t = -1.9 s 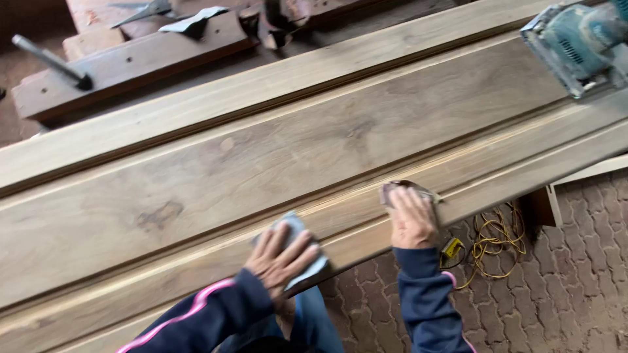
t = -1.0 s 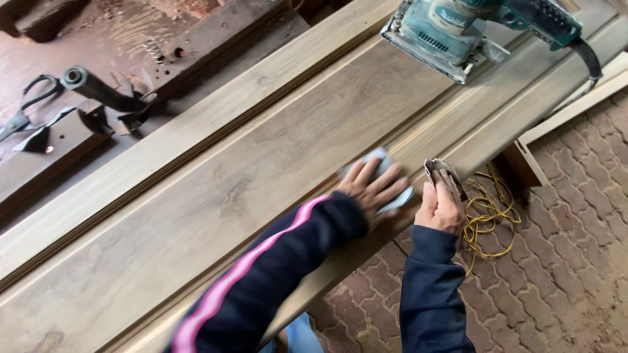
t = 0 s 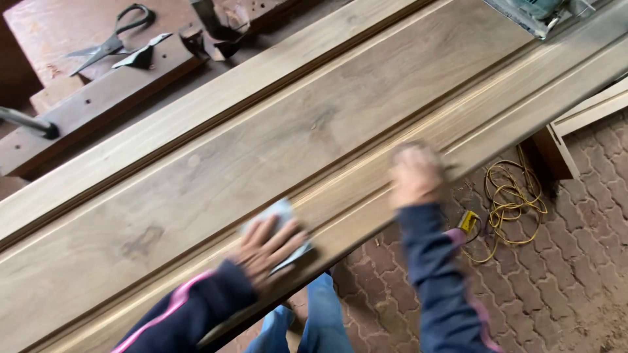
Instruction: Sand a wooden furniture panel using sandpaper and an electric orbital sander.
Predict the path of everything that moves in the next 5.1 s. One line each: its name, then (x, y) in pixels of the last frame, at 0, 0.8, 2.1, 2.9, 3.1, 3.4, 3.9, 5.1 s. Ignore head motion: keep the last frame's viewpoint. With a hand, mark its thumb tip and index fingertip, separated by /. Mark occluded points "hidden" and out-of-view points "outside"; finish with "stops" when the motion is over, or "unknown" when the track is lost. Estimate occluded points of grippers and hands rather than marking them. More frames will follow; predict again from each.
folded light blue sandpaper: (276, 235) (420, 153) (151, 342) (149, 348) (161, 335) (293, 239) (395, 175) (432, 139)
worn brown sandpaper piece: (416, 161) (516, 140) (303, 250) (305, 243) (341, 210) (398, 168) (504, 103) (518, 116)
left hand: (291, 268)/(302, 233) (434, 183)/(444, 154) outside/(174, 334) outside/(173, 339) outside/(185, 325) (314, 266)/(315, 231) (412, 207)/(423, 174) (444, 171)/(457, 138)
right hand: (396, 164)/(400, 171) (503, 143)/(508, 133) (288, 252)/(291, 259) (297, 243)/(294, 242) (327, 221)/(327, 213) (385, 178)/(382, 168) (489, 113)/(494, 104) (508, 124)/(513, 113)

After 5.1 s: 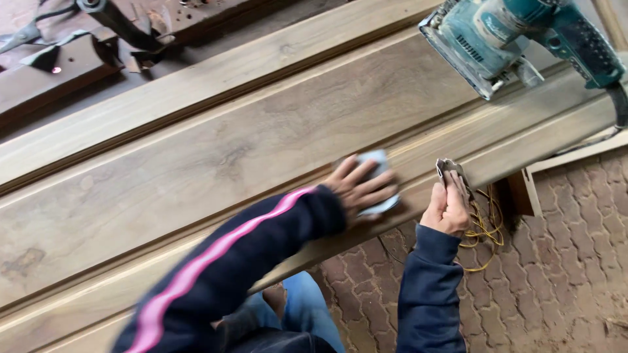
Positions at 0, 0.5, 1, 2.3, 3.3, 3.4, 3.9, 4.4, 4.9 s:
folded light blue sandpaper: (369, 182) (229, 265) (373, 217) (203, 303) (237, 274) (175, 280) (150, 293) (152, 295) (160, 299)
worn brown sandpaper piece: (452, 176) (455, 176) (453, 173) (318, 271) (319, 271) (288, 294) (256, 320) (261, 318) (346, 269)
left hand: (375, 217)/(394, 186) (244, 296)/(259, 259) (371, 249)/(399, 222) (210, 338)/(229, 314) (230, 302)/(257, 278) (168, 316)/(193, 275) (176, 324)/(174, 292) (178, 326)/(173, 293) (181, 331)/(183, 295)
right hand: (441, 183)/(449, 172) (443, 181)/(450, 170) (443, 180)/(448, 168) (312, 286)/(321, 271) (312, 281)/(317, 269) (279, 306)/(278, 293) (239, 325)/(241, 312) (250, 313)/(250, 307) (331, 273)/(333, 261)

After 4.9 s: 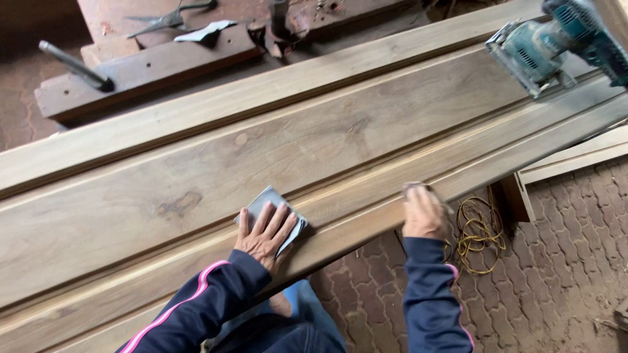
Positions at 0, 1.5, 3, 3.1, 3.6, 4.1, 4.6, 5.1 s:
folded light blue sandpaper: (271, 221) outside outside outside outside outside outside outside
worn brown sandpaper piece: (424, 197) (193, 310) (140, 323) (173, 305) (189, 287) (287, 243) (233, 286) (272, 264)
left hand: (288, 251)/(293, 216) outside outside outside/(66, 351) outside outside outside outside
right hand: (410, 203)/(412, 192) (191, 328)/(172, 319) (125, 348)/(115, 329) (163, 318)/(157, 308) (174, 285)/(176, 274) (266, 248)/(267, 246) (239, 289)/(233, 288) (268, 275)/(263, 268)

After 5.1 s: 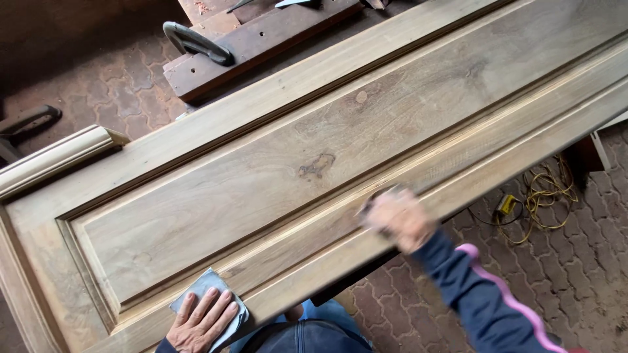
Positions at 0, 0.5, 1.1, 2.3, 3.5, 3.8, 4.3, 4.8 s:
folded light blue sandpaper: (209, 306) (204, 308) (204, 301) (213, 294) (252, 254) stops
worn brown sandpaper piece: (384, 206) (447, 165) (351, 218) (339, 227) (423, 175) (329, 228) (379, 200) (399, 192)
left hand: (225, 330)/(233, 301) (229, 343)/(229, 304) (226, 336)/(227, 303) (232, 327)/(237, 291) (272, 289)/(275, 253) stops
right hand: (381, 216)/(374, 211) (433, 167)/(435, 165) (388, 182)/(386, 190) (350, 213)/(352, 216) (409, 178)/(413, 170) (330, 237)/(326, 229) (371, 208)/(379, 212) (393, 200)/(392, 205)

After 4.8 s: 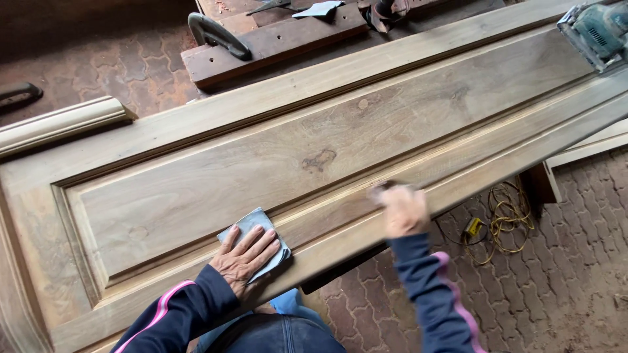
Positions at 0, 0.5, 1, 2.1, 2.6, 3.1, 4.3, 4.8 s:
folded light blue sandpaper: (254, 243) (256, 246) (256, 245) (255, 246) (416, 173) (324, 217) (103, 330) (101, 330)
worn brown sandpaper piece: (391, 194) (431, 181) (358, 222) (393, 193) (464, 182) (389, 216) (197, 335) outside
left hand: (269, 278)/(277, 241) (270, 281)/(280, 245) (266, 280)/(281, 245) (266, 280)/(278, 244) (427, 204)/(437, 178) (334, 250)/(346, 219) outside/(131, 327) outside/(129, 326)
right hand: (386, 201)/(384, 206) (419, 187)/(420, 184) (357, 228)/(350, 223) (384, 196)/(378, 194) (452, 178)/(455, 172) (380, 222)/(386, 210) (247, 306)/(249, 294) outside/(164, 349)

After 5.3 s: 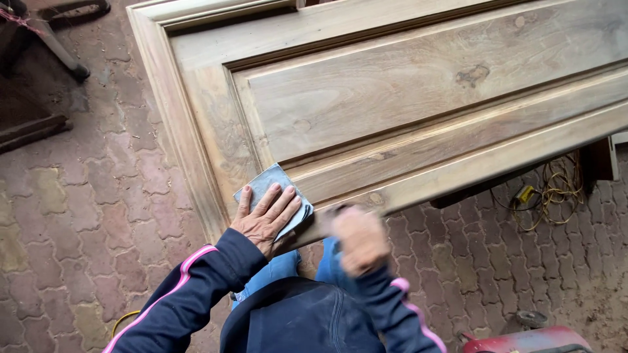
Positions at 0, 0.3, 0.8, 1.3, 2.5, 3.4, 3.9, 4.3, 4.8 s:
folded light blue sandpaper: (274, 201) (273, 205) (370, 195) (556, 117) (515, 143) outside (566, 84) (437, 168) (260, 258)
worn brown sandpaper piece: (345, 220) (391, 194) (517, 140) outside (601, 107) outside outside (607, 104) (325, 207)
left hand: (292, 235)/(298, 199) (292, 236)/(298, 203) (375, 233)/(396, 200) (551, 145)/(582, 121) (522, 174)/(547, 148) outside (587, 113)/(589, 77) (465, 175)/(447, 151) (296, 244)/(265, 234)
right hand: (354, 223)/(349, 210) (387, 206)/(387, 193) (501, 150)/(510, 137) (612, 96)/(621, 89) (591, 115)/(588, 109) outside outside (599, 116)/(595, 106) (339, 227)/(320, 218)

